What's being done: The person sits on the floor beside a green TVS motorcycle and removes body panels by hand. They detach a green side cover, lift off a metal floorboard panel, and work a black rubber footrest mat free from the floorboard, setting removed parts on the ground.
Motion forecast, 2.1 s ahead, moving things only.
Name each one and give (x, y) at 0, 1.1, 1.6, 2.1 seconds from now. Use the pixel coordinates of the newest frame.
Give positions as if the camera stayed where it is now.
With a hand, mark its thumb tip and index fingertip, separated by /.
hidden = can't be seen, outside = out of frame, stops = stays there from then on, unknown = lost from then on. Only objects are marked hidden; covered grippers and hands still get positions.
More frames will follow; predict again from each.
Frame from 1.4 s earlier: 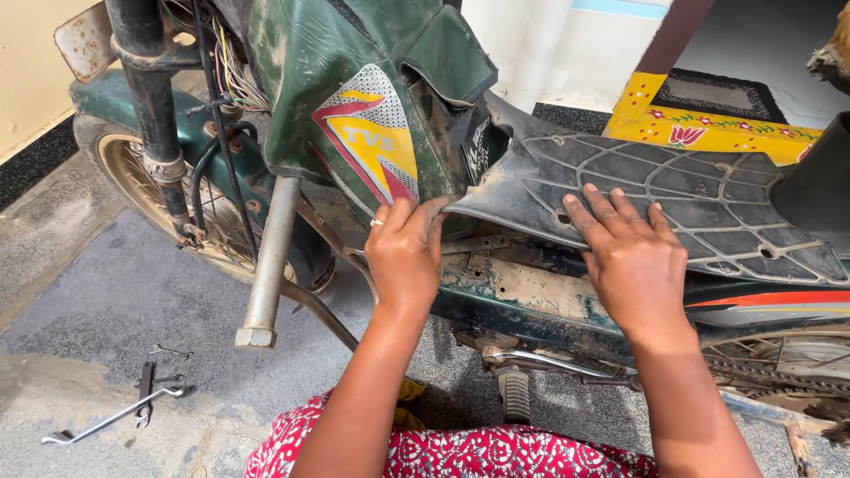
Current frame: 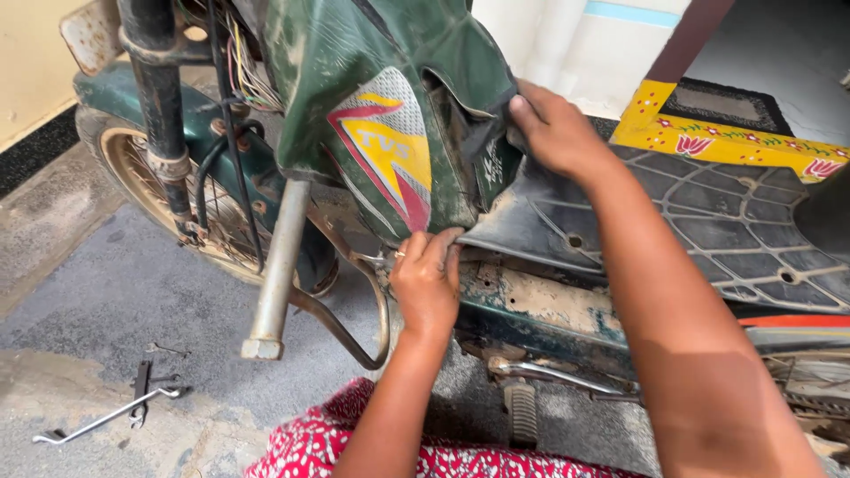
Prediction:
black rubber footrest mat: (680, 220) (654, 220) (664, 210) (678, 207)
left hand: (455, 247)/(457, 229) (462, 237)/(456, 229) (461, 213)/(463, 201) (466, 201)/(467, 192)
right hand: (517, 106)/(516, 81) (511, 103)/(520, 102) (513, 97)/(503, 79) (508, 86)/(506, 71)

